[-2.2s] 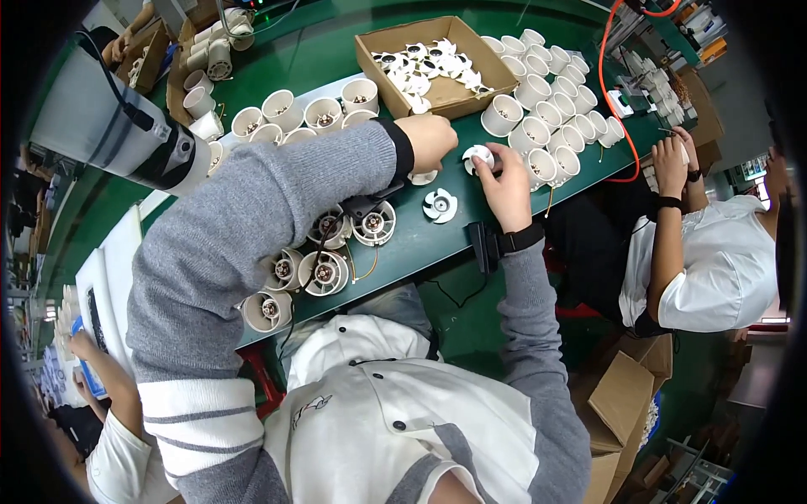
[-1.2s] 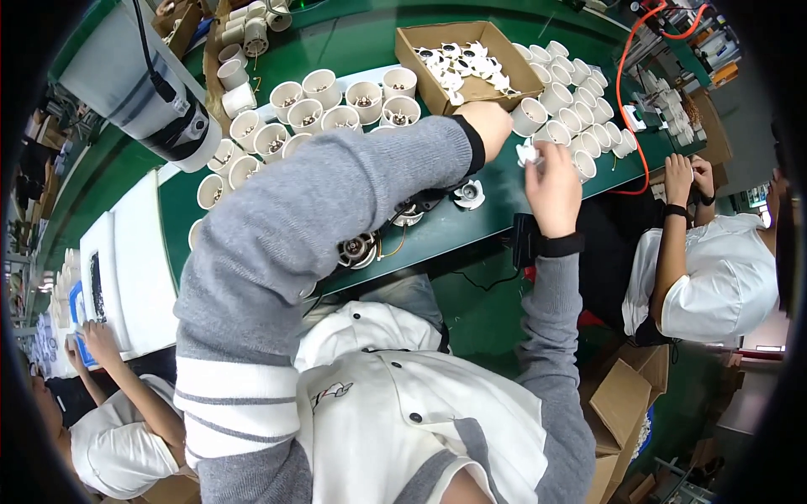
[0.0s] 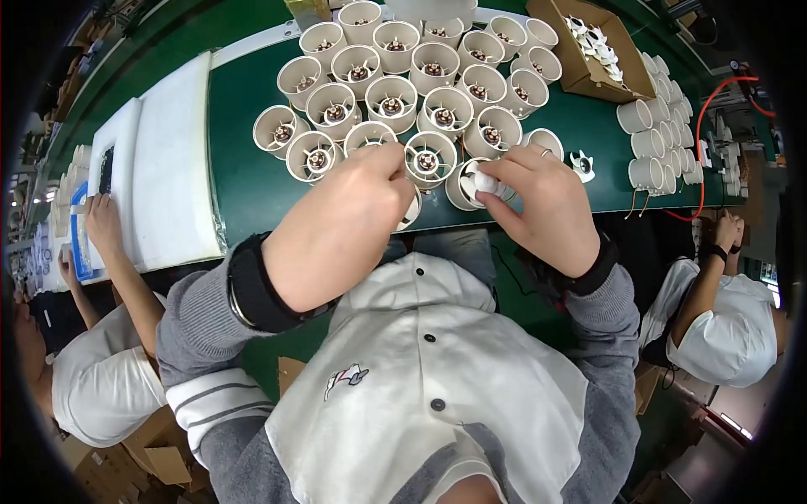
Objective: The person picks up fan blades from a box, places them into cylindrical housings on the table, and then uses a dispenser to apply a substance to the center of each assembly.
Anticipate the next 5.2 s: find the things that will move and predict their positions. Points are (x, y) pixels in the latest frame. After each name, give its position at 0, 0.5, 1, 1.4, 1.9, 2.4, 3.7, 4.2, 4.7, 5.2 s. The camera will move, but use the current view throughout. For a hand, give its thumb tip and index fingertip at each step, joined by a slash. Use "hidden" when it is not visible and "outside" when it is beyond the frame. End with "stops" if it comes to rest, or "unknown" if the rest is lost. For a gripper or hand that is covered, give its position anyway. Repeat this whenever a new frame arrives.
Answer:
white plastic fan blade: (409, 205) (402, 201) (396, 198) stops
white plastic fan blade: (581, 165) (581, 165) (581, 165) (584, 162) (536, 222) (480, 295) (427, 157) (432, 157) hidden hidden
left hand: (380, 213)/(400, 192) (391, 214)/(390, 212) (385, 213)/(386, 206) (417, 234)/(429, 209) (512, 256)/(531, 202) (461, 305)/(491, 268) unknown
right hand: (497, 197)/(495, 170) (487, 194)/(487, 177) (489, 190)/(484, 171) (583, 173)/(590, 153) (567, 203)/(494, 186) (501, 302)/(479, 275) (456, 166)/(446, 149) (466, 166)/(455, 153) (661, 78)/(655, 73) (610, 76)/(605, 66)

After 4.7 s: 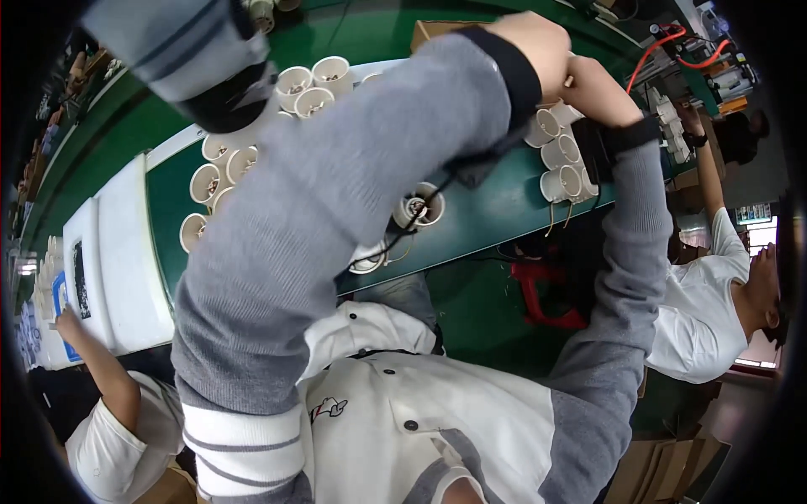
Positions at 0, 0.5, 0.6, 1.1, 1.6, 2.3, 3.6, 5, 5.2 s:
white plastic fan blade: hidden hidden hidden hidden (588, 93) (544, 309) (304, 346) hidden hidden
white plastic fan blade: hidden hidden hidden hidden hidden (455, 275) (230, 349) hidden hidden
left hand: (544, 86)/(543, 72) (485, 79)/(495, 78) (490, 79)/(500, 76) (493, 85)/(500, 76) (501, 78)/(501, 79) (426, 313)/(455, 234) (225, 369)/(201, 341) (230, 220)/(226, 218) (227, 216)/(224, 215)
right hand: (557, 87)/(552, 83) (517, 97)/(512, 87) (522, 95)/(518, 84) (516, 89)/(512, 84) (594, 110)/(601, 96) (574, 319)/(528, 267) (317, 348)/(294, 310) (244, 249)/(246, 247) (249, 248)/(245, 242)

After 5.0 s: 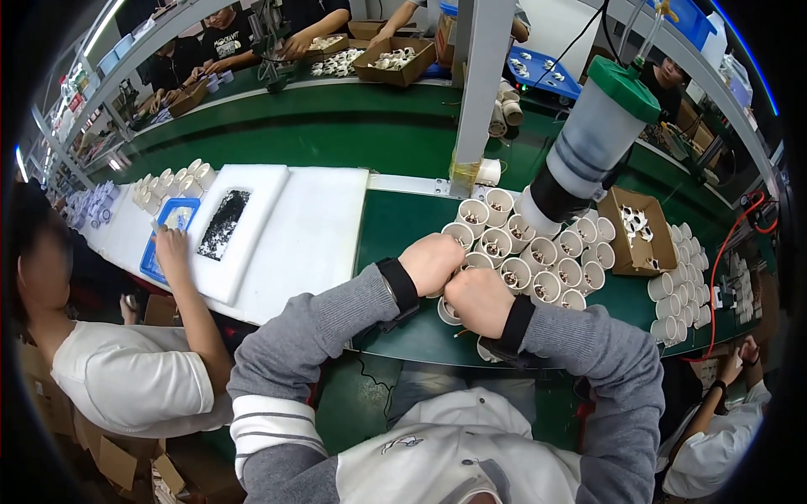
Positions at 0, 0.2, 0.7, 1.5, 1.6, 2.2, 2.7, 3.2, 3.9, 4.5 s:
white plastic fan blade: hidden hidden hidden hidden hidden hidden hidden hidden (636, 220) (645, 329)
left hand: (451, 274)/(447, 271) (451, 270)/(446, 267) (445, 264)/(444, 261) (507, 324)/(515, 319) (523, 346)/(532, 339) (447, 322)/(451, 303) (540, 372)/(548, 348) (634, 207)/(629, 200) (628, 218)/(623, 203) (660, 305)/(656, 293)
right hand: (458, 302)/(460, 302) (461, 303)/(462, 297) (460, 299)/(464, 299) (640, 322)/(639, 314) (649, 322)/(648, 317) (651, 342)/(650, 340) (674, 319)/(673, 316) (621, 230)/(616, 219) (638, 226)/(640, 220) (640, 335)/(648, 322)

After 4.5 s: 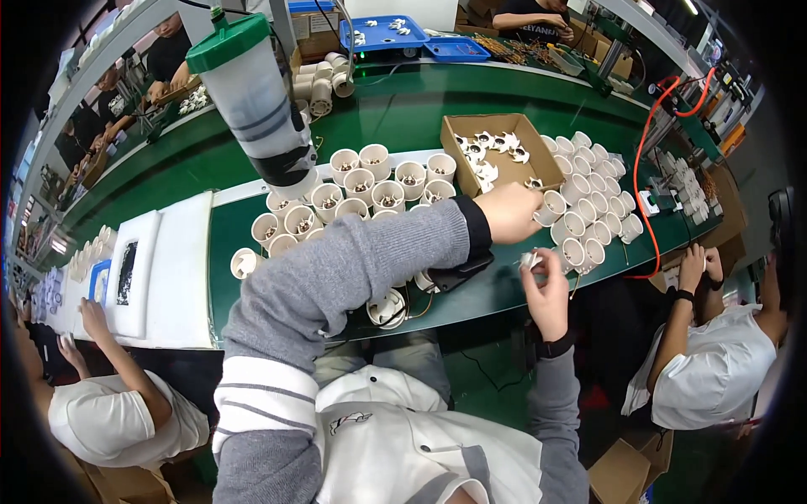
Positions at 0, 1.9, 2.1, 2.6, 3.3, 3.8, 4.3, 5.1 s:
white plastic fan blade: (531, 261) (530, 241) (546, 257) (565, 318) (423, 367) (347, 300) (318, 275) hidden
white plastic fan blade: hidden (499, 272) (499, 272) (447, 296) (332, 342) (241, 272) (291, 255) (294, 259)
left hand: (535, 229)/(528, 216) (505, 237)/(515, 232) (499, 267)/(508, 263) (513, 270)/(515, 267) (320, 360)/(329, 321) (231, 282)/(230, 264) (277, 252)/(291, 245) (290, 249)/(292, 250)
right hand: (525, 269)/(534, 252) (524, 247)/(533, 238) (545, 263)/(554, 256) (572, 336)/(565, 308) (441, 366)/(416, 347) (358, 317)/(350, 289) (321, 286)/(316, 272) (321, 285)/(322, 283)

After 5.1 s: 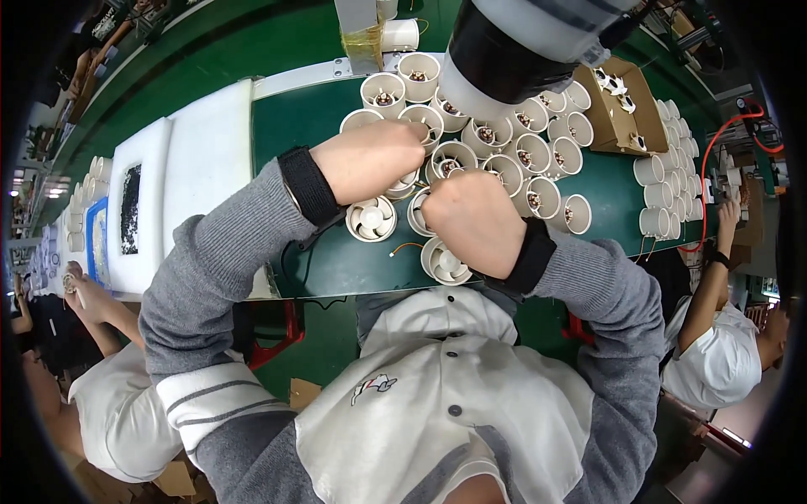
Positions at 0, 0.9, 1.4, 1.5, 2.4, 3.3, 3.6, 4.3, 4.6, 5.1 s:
white plastic fan blade: hidden hidden hidden hidden (626, 108) (622, 267) (616, 267) (615, 274) (615, 275) (642, 287)
left hand: (399, 164)/(398, 165) (512, 245)/(505, 232) (622, 115)/(617, 107) (601, 114)/(599, 109) (612, 124)/(609, 122) (603, 127)/(605, 127) (607, 130)/(602, 129) (611, 127)/(608, 124) (622, 126)/(621, 123) (673, 148)/(678, 140)
right hand: (446, 218)/(448, 216) (535, 288)/(542, 270) (601, 117)/(597, 100) (595, 120)/(593, 104) (626, 114)/(633, 115) (622, 275)/(629, 263) (615, 277)/(621, 266) (619, 280)/(621, 270) (619, 282)/(622, 270) (641, 296)/(644, 276)

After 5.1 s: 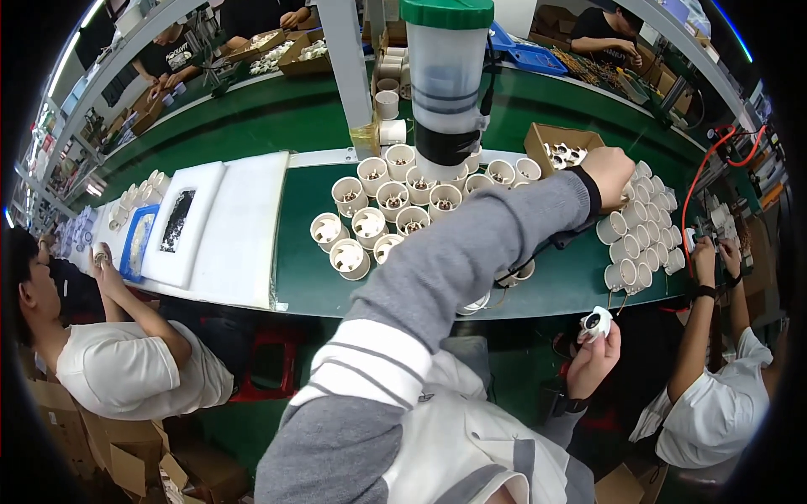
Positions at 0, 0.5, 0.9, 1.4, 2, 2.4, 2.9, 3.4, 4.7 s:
white plastic fan blade: (596, 323) (491, 324) (450, 309) (423, 239) (414, 221) (415, 222) hidden hidden hidden
white plastic fan blade: hidden (413, 308) (331, 279) (344, 184) (357, 201) (356, 205) (358, 206) (358, 203) hidden
left hand: (614, 190)/(618, 182) (389, 315)/(414, 283) (322, 292)/(329, 257) (335, 188)/(339, 172) (347, 198)/(356, 189) (349, 205)/(357, 199) (352, 200)/(355, 196) (349, 203)/(354, 197) (549, 199)/(542, 196)
right hand: (596, 331)/(600, 313) (494, 324)/(482, 301) (457, 323)/(459, 284) (436, 247)/(434, 228) (422, 229)/(421, 216) (423, 235)/(426, 226) (428, 236)/(429, 231) (430, 232)/(428, 230) (584, 233)/(589, 210)

